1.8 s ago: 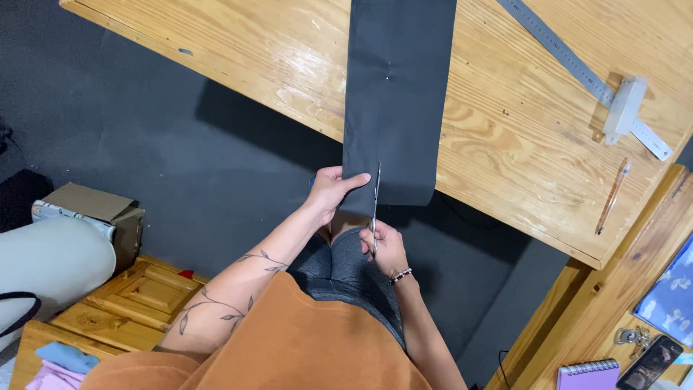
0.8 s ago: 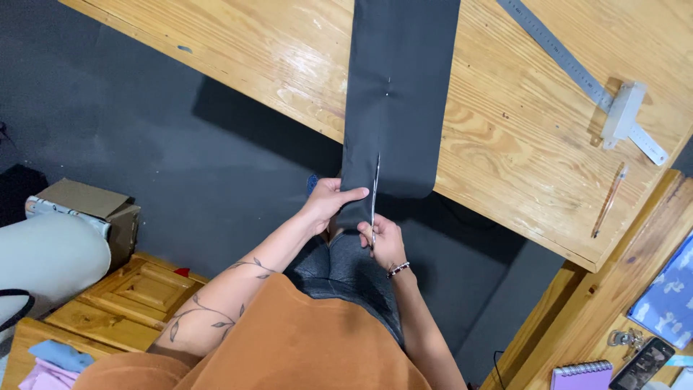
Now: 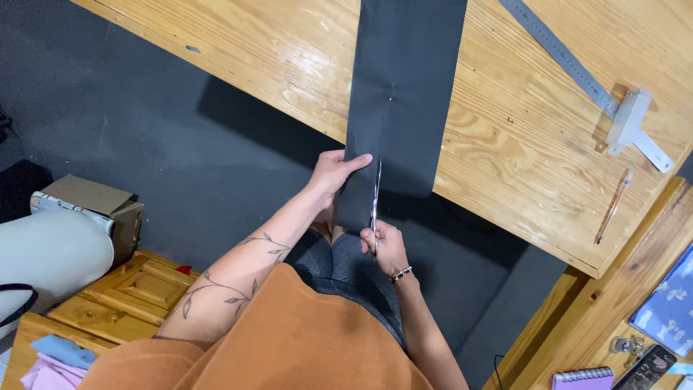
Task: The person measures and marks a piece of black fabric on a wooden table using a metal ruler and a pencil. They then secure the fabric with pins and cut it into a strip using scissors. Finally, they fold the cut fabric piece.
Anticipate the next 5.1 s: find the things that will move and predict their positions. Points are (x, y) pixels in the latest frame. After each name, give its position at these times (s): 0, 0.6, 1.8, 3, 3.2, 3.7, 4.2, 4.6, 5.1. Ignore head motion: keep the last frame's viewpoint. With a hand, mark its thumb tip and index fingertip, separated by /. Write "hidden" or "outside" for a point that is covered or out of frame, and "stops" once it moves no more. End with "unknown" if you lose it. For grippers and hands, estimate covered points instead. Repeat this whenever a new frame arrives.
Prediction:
metal scissors: (376, 207) (375, 193) (371, 187) (375, 192) (375, 190) (373, 194) (371, 197) (372, 189) (372, 191)
narrow black fabric offcut: (355, 202) (352, 209) (343, 230) (352, 221) (349, 220) (347, 222) (343, 222) stops
left hand: (370, 158)/(365, 159) (367, 174)/(363, 174) (357, 202)/(356, 200) (377, 151)/(368, 153) (374, 156)/(366, 158) (371, 159)/(364, 159) (372, 144)/(365, 151) (370, 163)/(364, 169) (370, 161)/(363, 165)
right hand: (358, 226)/(363, 248) (356, 208)/(363, 225) (354, 200)/(357, 215) (355, 210)/(366, 227) (354, 210)/(365, 227) (353, 211)/(364, 235) (351, 217)/(360, 238) (355, 205)/(359, 225) (351, 205)/(359, 231)

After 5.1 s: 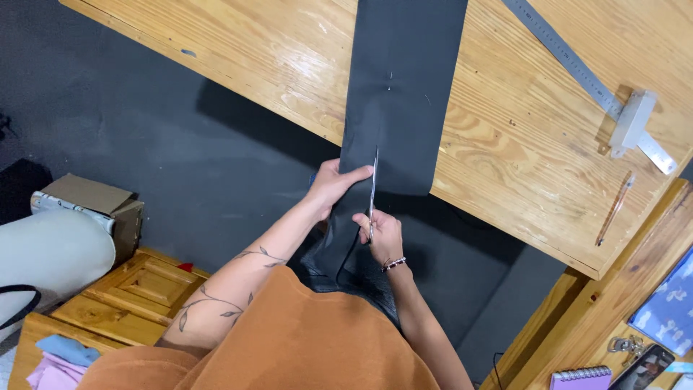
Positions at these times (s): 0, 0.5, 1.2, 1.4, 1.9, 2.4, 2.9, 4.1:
metal scissors: (372, 196) (377, 189) (376, 195) (374, 194) (375, 184) (373, 190) (374, 182) (375, 183)
wide pinned black fabric piece: (401, 103) (406, 100) (403, 98) (403, 96) (404, 76) (411, 34) (413, 43) (411, 56)
narrow black fabric offcut: (341, 230) (340, 227) (342, 222) (340, 224) (336, 222) (345, 206) (351, 190) (343, 205)
left hand: (371, 167)/(364, 171) (370, 158)/(368, 166) (379, 147)/(372, 153) (372, 144)/(368, 154) (368, 158)/(364, 168) (377, 129)/(370, 138) (373, 145)/(368, 151) (368, 146)/(365, 151)
right hand: (352, 211)/(360, 236) (356, 207)/(359, 231) (352, 207)/(363, 232) (352, 208)/(362, 233) (356, 198)/(364, 222) (352, 208)/(361, 232) (353, 196)/(359, 220) (356, 197)/(360, 220)

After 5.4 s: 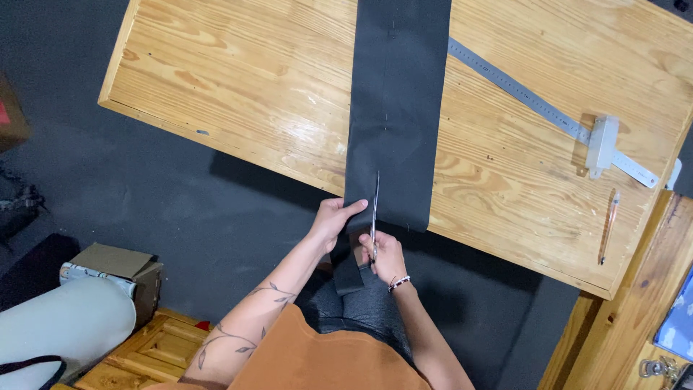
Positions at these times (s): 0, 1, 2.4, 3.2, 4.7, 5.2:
wide pinned black fabric piece: (396, 117) (391, 116) (400, 130) (393, 131) (402, 147) (400, 149)
narrow black fabric offcut: (348, 249) (352, 223) (342, 234) (359, 190) (367, 198) (365, 200)
left hand: (366, 202)/(363, 207) (371, 169)/(365, 174) (370, 181)/(366, 182) (371, 165)/(365, 169) (376, 176)/(370, 178) (373, 179)/(368, 181)

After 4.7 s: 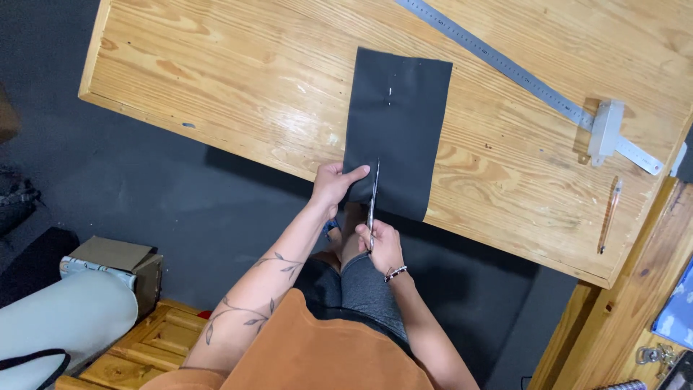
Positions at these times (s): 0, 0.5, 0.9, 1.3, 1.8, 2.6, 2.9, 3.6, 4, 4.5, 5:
metal scissors: (372, 206) (370, 208) (369, 209) (376, 190) (371, 191) (370, 185) (373, 174) (373, 171) (373, 166) (373, 141) (372, 140)
narrow black fabric offcut: (360, 190) (357, 192) (356, 192) (360, 196) (355, 197) (354, 172) (355, 169) (353, 162) (353, 159) (350, 153) (350, 148)
left hand: (369, 168)/(362, 169) (365, 170)/(361, 172) (365, 170)/(360, 171) (367, 180)/(363, 182) (365, 183)/(361, 184) (371, 133)/(366, 140) (371, 138)/(366, 145) (372, 112)/(364, 118) (373, 109)/(366, 113) stops
right hand: (355, 219)/(361, 244) (351, 221)/(361, 248) (352, 222)/(359, 245) (360, 201)/(361, 229) (352, 202)/(357, 232) (352, 200)/(359, 228) (355, 189)/(360, 218) (352, 189)/(364, 218) (352, 189)/(359, 216) (353, 159)/(357, 193) (350, 156)/(359, 191)

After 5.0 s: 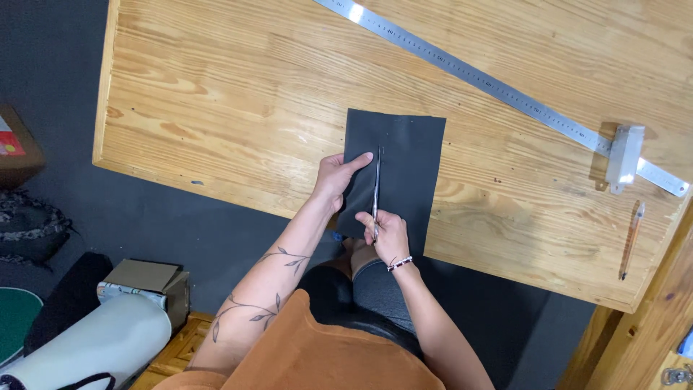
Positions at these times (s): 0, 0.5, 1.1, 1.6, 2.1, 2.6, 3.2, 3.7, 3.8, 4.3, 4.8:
metal scissors: (377, 196) (379, 180) (378, 160) (371, 146) (371, 143) (422, 120) (423, 135) stops
wide pinned black fabric piece: (400, 184) (402, 180) (404, 174) (396, 163) (395, 164) (409, 206) stops
narrow black fabric offcut: (356, 198) (357, 184) (354, 175) (345, 161) (344, 163) (343, 152) outside (498, 132) (570, 131) (593, 178) (572, 160)
left hand: (375, 153)/(368, 159) (375, 133)/(367, 137) (376, 123)/(369, 126) (370, 110)/(364, 111) (367, 112)/(361, 114) (364, 95)/(357, 99) outside (507, 162)/(523, 97) (527, 175)/(526, 158) (556, 236)/(547, 223) (577, 130)/(570, 110)
right hand: (356, 208)/(368, 239) (361, 196)/(366, 226) (360, 171)/(363, 203) (351, 161)/(360, 194) (351, 156)/(359, 189) (409, 155)/(432, 159) (378, 145)/(393, 149) (584, 24)/outside (685, 18)/outside (668, 117)/outside (541, 195)/(578, 173)

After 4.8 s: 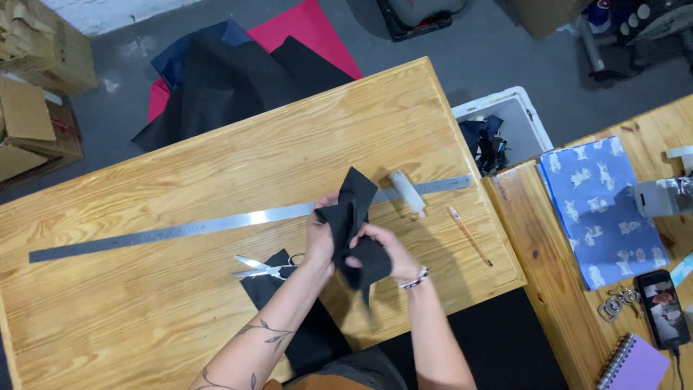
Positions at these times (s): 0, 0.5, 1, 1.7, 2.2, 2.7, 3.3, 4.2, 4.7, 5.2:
wide pinned black fabric piece: (303, 325) (303, 325) (303, 325) (303, 325) (303, 325) (296, 316) (265, 310) (250, 328) (241, 340) (240, 345)
narrow black fabric offcut: (353, 230) (511, 124) hidden hidden hidden hidden hidden hidden hidden hidden
left hand: (344, 209)/(334, 197) (337, 277)/(337, 258) (309, 333)/(271, 288) (297, 330)/(267, 290) (277, 324)/(249, 303) (264, 293)/(265, 293) (234, 285)/(230, 275) (215, 304)/(214, 314) (223, 295)/(222, 301) (199, 295)/(240, 296)
right hand: (348, 268)/(357, 239) (501, 154)/(536, 125) (311, 241)/(308, 238) (285, 272)/(278, 263) (267, 271)/(256, 261) (274, 273)/(263, 265) (239, 250)/(244, 234) (243, 259)/(242, 255) (202, 330)/(191, 332) (209, 299)/(210, 297)

